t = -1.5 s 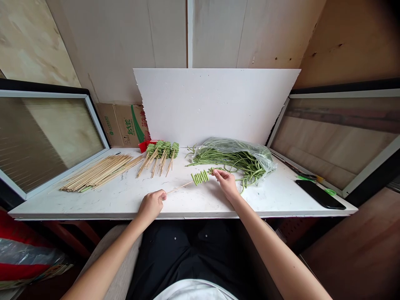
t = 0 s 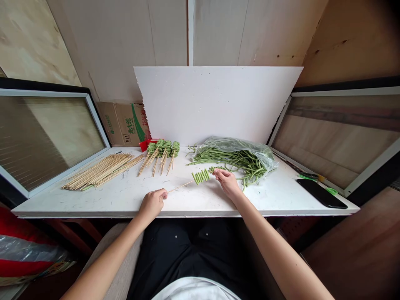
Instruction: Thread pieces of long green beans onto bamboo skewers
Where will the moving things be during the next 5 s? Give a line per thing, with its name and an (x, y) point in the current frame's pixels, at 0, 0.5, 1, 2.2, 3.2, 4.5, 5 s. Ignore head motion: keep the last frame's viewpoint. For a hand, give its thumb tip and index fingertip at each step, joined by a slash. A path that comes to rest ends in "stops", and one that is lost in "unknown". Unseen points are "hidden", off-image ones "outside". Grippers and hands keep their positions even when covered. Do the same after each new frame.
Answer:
right hand: (215, 170)/(212, 172) (215, 171)/(212, 172) (215, 171)/(212, 172) (213, 172)/(212, 173) (213, 172)/(211, 175) (219, 159)/(217, 159) (218, 155)/(218, 153)

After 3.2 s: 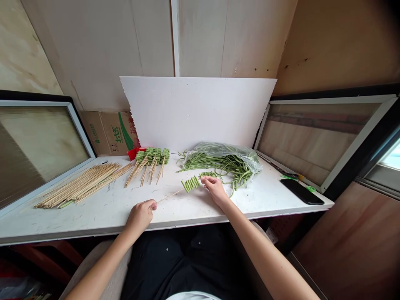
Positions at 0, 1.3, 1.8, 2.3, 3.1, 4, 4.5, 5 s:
bamboo skewer with green bean pieces: (186, 186) (187, 182) (185, 180) (186, 181) (185, 186) (170, 189) (151, 194) (133, 196)
long green bean: hidden hidden hidden hidden (222, 148) (210, 118) (200, 80) (177, 92)
left hand: (150, 207)/(155, 210) (150, 205)/(156, 207) (151, 203)/(155, 207) (151, 203)/(155, 206) (143, 208)/(151, 206) (131, 205)/(134, 209) (105, 208)/(107, 212) (89, 202)/(91, 206)
right hand: (201, 178)/(200, 181) (208, 164)/(206, 164) (207, 160)/(207, 158) unknown

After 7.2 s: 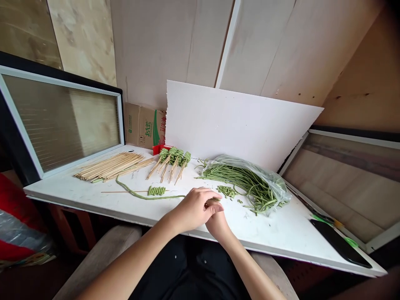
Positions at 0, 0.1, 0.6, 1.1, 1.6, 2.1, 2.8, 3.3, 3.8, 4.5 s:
left hand: (222, 206)/(225, 198) (217, 203)/(223, 200) (212, 200)/(215, 200) (215, 202)/(215, 209) (209, 197)/(210, 201) (202, 191)/(207, 186) (210, 200)/(208, 200) (208, 200)/(207, 200) (203, 204)/(207, 211) (206, 202)/(207, 194)
right hand: (199, 204)/(197, 211) (199, 206)/(198, 214) (215, 200)/(215, 187) (218, 196)/(217, 202) (229, 190)/(226, 193) (230, 189)/(229, 189) (208, 198)/(208, 198) (207, 201)/(207, 201) (207, 204)/(208, 205) (207, 205)/(210, 201)

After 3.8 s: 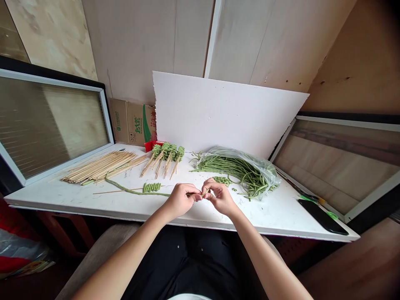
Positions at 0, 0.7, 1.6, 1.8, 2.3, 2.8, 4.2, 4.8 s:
long green bean: (147, 194) (146, 195) (146, 198) (146, 198) (145, 199) (147, 200) (146, 204) (146, 206)
left hand: (198, 195)/(202, 202) (201, 193)/(202, 185) (201, 193)/(201, 198) (199, 194)/(201, 201) (198, 190)/(198, 193) (195, 191)/(200, 188) (196, 202)/(198, 208) (194, 195)/(200, 193)
right hand: (202, 194)/(203, 195) (203, 196)/(206, 192) (204, 190)/(201, 194) (199, 192)/(200, 196) (208, 186)/(206, 188) (215, 180)/(210, 186) (197, 201)/(197, 203) (214, 190)/(211, 189)

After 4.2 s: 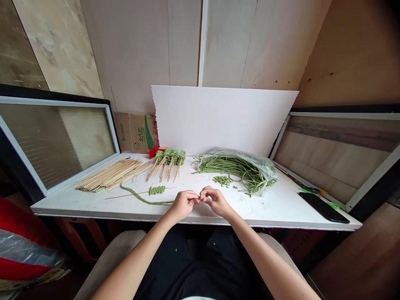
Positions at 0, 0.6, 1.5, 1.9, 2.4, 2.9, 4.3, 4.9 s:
left hand: (198, 199)/(200, 205) (196, 193)/(201, 192) (195, 195)/(197, 194) (197, 196)/(200, 200) (196, 197)/(200, 201) (190, 193)/(197, 192) (193, 199)/(199, 203) (194, 201)/(199, 205)
right hand: (199, 198)/(199, 200) (215, 188)/(212, 188) (199, 194)/(198, 193) (200, 194)/(199, 197) (198, 197)/(199, 197) (219, 184)/(215, 183) (201, 197)/(197, 199) (199, 200)/(199, 200)

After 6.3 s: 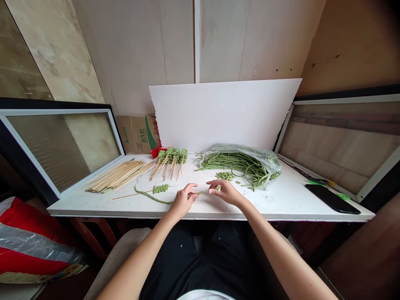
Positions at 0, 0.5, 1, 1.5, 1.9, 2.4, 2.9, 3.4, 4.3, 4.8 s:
long green bean: (164, 202) (167, 200) (167, 198) (168, 199) (170, 200) (170, 199) (171, 196) stops
left hand: (196, 195)/(198, 187) (199, 195)/(201, 194) (197, 197)/(201, 202) (197, 194)/(202, 190) (197, 195)/(199, 186) (200, 196)/(200, 192) (199, 196)/(201, 196) (197, 197)/(202, 202) (198, 193)/(202, 194) (195, 194)/(203, 187)
right hand: (208, 191)/(206, 185) (203, 192)/(202, 191) (201, 195)/(201, 197) (218, 184)/(217, 186) (204, 197)/(204, 189) (201, 193)/(200, 193) (200, 195)/(200, 195) (202, 196)/(201, 197) (224, 178)/(227, 183) (222, 176)/(223, 184)

